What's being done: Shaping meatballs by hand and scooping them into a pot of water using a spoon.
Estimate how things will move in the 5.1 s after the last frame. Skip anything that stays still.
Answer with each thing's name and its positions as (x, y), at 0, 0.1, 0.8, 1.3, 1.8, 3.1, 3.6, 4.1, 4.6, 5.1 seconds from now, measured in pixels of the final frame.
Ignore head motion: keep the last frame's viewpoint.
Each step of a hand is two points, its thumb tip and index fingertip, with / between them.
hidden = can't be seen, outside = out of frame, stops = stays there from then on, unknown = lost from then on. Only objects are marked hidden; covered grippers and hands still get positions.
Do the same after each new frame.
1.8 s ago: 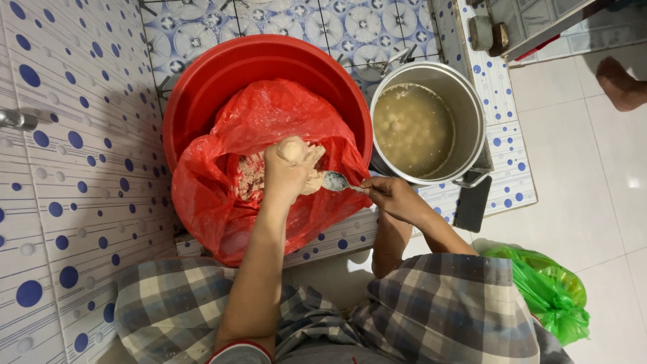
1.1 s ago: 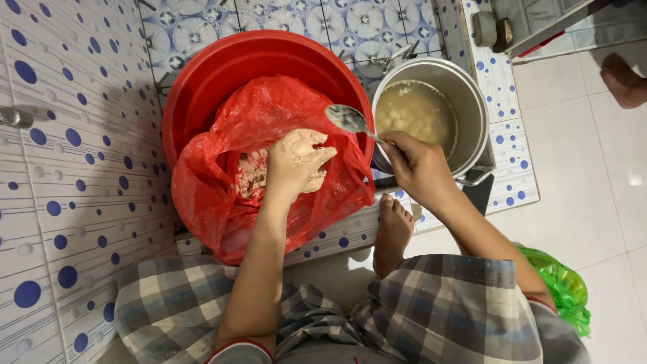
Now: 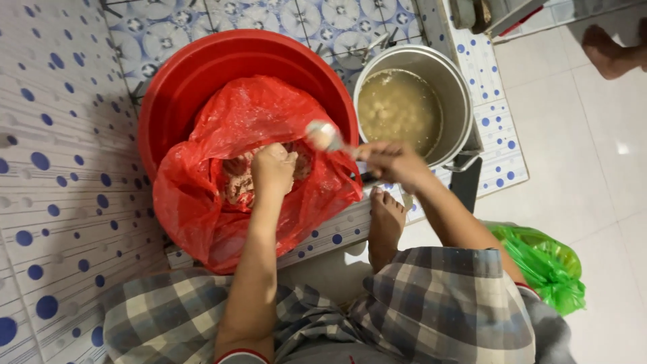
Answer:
metal spoon: (339, 144) (370, 122) (356, 140) (328, 171) (329, 185) (330, 189) (330, 188) (331, 188) (332, 183) (337, 125)
handful of meat paste: (283, 158) (283, 158) (295, 167) (290, 137) (280, 160) (295, 157) (294, 158) (292, 162) (292, 161) (300, 165)
pale meatball: (320, 138) (353, 116) hidden hidden hidden hidden hidden hidden hidden hidden
left hand: (287, 152)/(287, 156) (290, 151)/(289, 157) (292, 124)/(287, 138) (319, 144)/(310, 141) (295, 143)/(283, 154) (318, 146)/(308, 137) (315, 145)/(299, 146) (310, 151)/(298, 150) (302, 137)/(299, 140) (315, 149)/(302, 152)
right hand: (364, 153)/(357, 150) (388, 139)/(385, 133) (381, 153)/(376, 149) (353, 179)/(345, 176) (355, 192)/(348, 190) (354, 194)/(347, 194) (354, 194)/(347, 195) (353, 194)/(346, 195) (357, 191)/(349, 187) (366, 150)/(357, 137)

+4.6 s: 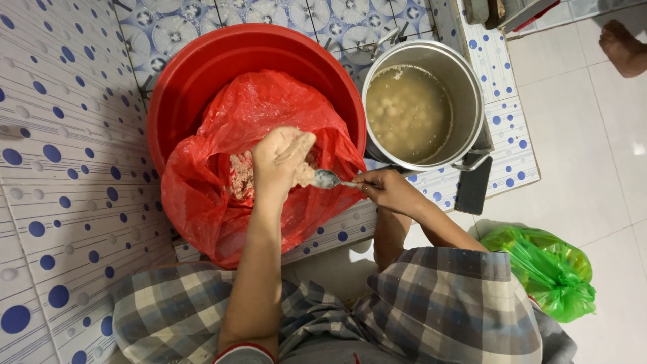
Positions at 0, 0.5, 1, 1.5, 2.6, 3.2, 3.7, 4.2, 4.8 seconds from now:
metal spoon: (337, 181) (342, 123) (310, 150) (369, 129) (331, 179) (356, 151) (343, 170) (336, 186) (335, 187)
handful of meat paste: (296, 159) (304, 163) (297, 168) (282, 156) (298, 162) (279, 144) (281, 152) (293, 146) (297, 146)
pale meatball: (289, 149) (293, 149) (288, 151) (355, 124) hidden hidden hidden hidden hidden
left hand: (306, 135)/(303, 137) (320, 147)/(306, 149) (304, 157)/(303, 155) (286, 148)/(287, 152) (314, 137)/(291, 145) (283, 123)/(282, 124) (298, 136)/(291, 148) (314, 137)/(308, 136) (304, 136)/(308, 149)
right hand: (362, 189)/(354, 185) (371, 149)/(362, 135) (344, 169)/(329, 159) (392, 148)/(385, 141) (356, 185)/(349, 186) (384, 167)/(374, 161) (372, 181)/(361, 177) (366, 192)/(355, 189) (364, 193)/(353, 192)

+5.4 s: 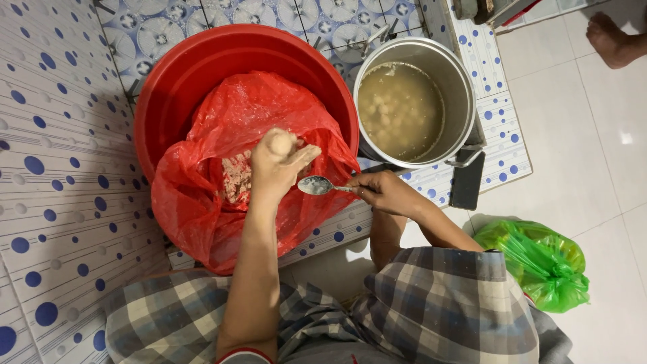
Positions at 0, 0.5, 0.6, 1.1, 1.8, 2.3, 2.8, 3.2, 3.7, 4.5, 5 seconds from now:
metal spoon: (328, 186) (327, 186) (328, 185) (342, 120) (303, 146) (330, 147) (392, 117) (358, 130) (344, 170) (335, 186) (333, 184)
handful of meat paste: (283, 145) (284, 152) (282, 154) (288, 146) (290, 163) (285, 153) (285, 152) (289, 155) (308, 137) (265, 143) (278, 143)
pale meatball: (280, 143) (282, 149) (277, 150) (287, 146) (282, 149) (314, 142) hidden hidden hidden hidden hidden
left hand: (313, 150)/(293, 141) (306, 147)/(298, 147) (299, 146)/(296, 153) (315, 147)/(304, 133) (300, 148)/(298, 154) (297, 155)/(295, 157) (299, 153)/(294, 158) (306, 137)/(291, 154) (338, 151)/(334, 149) (289, 132)/(277, 135) (273, 126)/(284, 146)
right hand: (356, 192)/(345, 190) (356, 192)/(346, 191) (357, 192)/(346, 189) (375, 144)/(366, 135) (340, 168)/(327, 157) (363, 158)/(352, 154) (403, 132)/(400, 125) (386, 147)/(378, 147) (358, 169)/(351, 173) (360, 190)/(356, 191) (357, 190)/(354, 191)

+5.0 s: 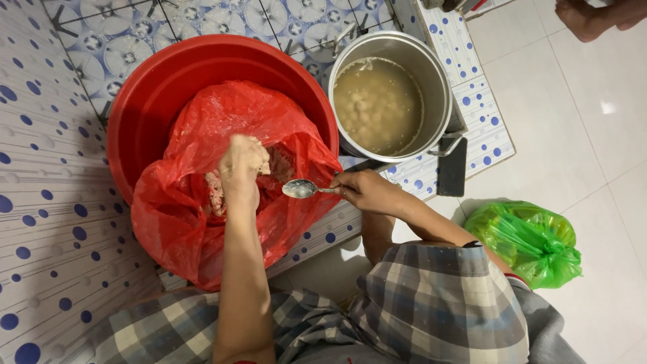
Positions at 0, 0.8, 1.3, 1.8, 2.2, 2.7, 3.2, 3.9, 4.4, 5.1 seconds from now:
metal spoon: (311, 189) (310, 188) (311, 186) (309, 186) (309, 182) (308, 127) (277, 153) (351, 121) (371, 113) (394, 98)
handful of meat paste: (250, 154) (262, 155) (256, 157) (259, 150) (257, 152) (265, 154) (269, 164) (264, 159) stops
pale meatball: hidden hidden (252, 154) (258, 154) (255, 151) (263, 155) (262, 158) (333, 115) hidden hidden
left hand: (242, 137)/(257, 156) (261, 139)/(275, 156) (284, 148)/(273, 154) (289, 152)/(274, 135) (295, 149)/(276, 152) (294, 159)/(281, 145) (289, 156)/(281, 164) (280, 156)/(274, 161) (283, 157)/(275, 165) (281, 158)/(272, 169)
right hand: (337, 193)/(334, 194) (336, 192)/(331, 190) (339, 189)/(332, 189) (337, 189)/(332, 189) (338, 187)/(331, 187) (340, 148)/(332, 141) (315, 168)/(301, 160) (372, 136)/(366, 133) (384, 128)/(378, 122) (409, 112)/(408, 109)

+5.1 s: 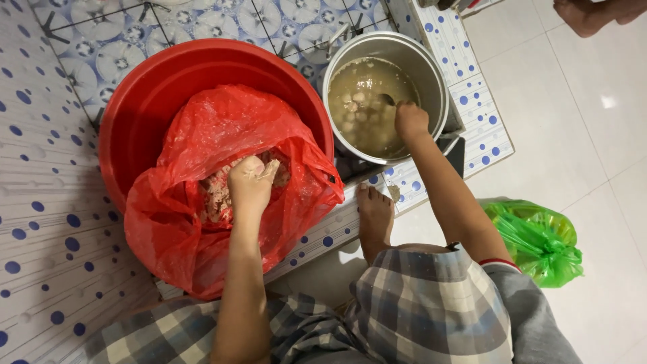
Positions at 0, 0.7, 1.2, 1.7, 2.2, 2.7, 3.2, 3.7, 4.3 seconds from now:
metal spoon: (390, 100) (386, 109) (382, 117) (292, 167) (281, 182) (268, 185) (268, 191) (279, 173) (322, 141)
handful of meat paste: (255, 168) (256, 167) (253, 166) (247, 177) (245, 180) (245, 177) (248, 165) (265, 168) (258, 167)
left hand: (275, 165)/(266, 177) (276, 162)/(263, 177) (275, 157)/(259, 175) (242, 149)/(232, 169) (232, 146)/(228, 165) (233, 146)/(231, 158) (212, 150)/(242, 145) (244, 149)/(265, 153) (267, 147)/(262, 157)
right hand: (405, 114)/(404, 111) (415, 109)/(413, 101) (398, 134)/(394, 129) (321, 178)/(312, 172) (308, 196)/(299, 194) (301, 200)/(288, 193) (315, 199)/(295, 190) (318, 180)/(300, 171) (347, 162)/(339, 152)

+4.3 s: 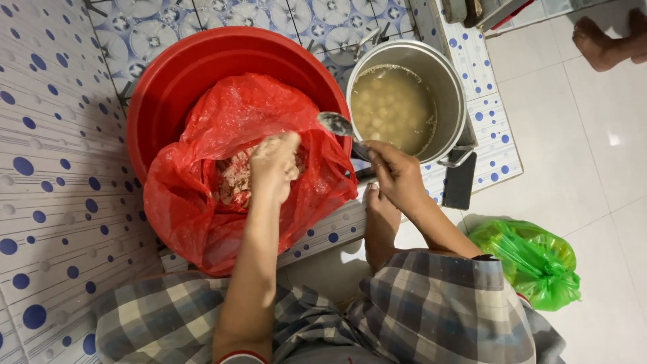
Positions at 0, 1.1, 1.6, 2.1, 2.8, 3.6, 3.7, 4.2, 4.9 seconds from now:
metal spoon: (348, 131) (350, 133) (350, 134) (350, 134) (310, 141) (347, 141) (378, 128) (391, 129) (321, 104)
handful of meat paste: (281, 152) (288, 156) (291, 150) (292, 152) (290, 163) (283, 168) (282, 169) (275, 173) (254, 139)
pale meatball: hidden (286, 155) (289, 152) (288, 153) (286, 155) (331, 134) (367, 123) hidden hidden
left hand: (292, 133)/(286, 142) (312, 154)/(301, 155) (317, 153)/(309, 141) (307, 143)/(309, 157) (314, 158)/(305, 164) (296, 171)/(294, 171) (294, 173)/(290, 173) (291, 176)/(283, 178) (263, 142)/(260, 146)
right hand: (370, 155)/(363, 144) (372, 155)/(365, 148) (372, 156)/(365, 149) (371, 155)/(364, 149) (348, 163)/(336, 152) (372, 156)/(364, 151) (397, 148)/(389, 140) (407, 147)/(401, 140) (342, 124)/(332, 115)

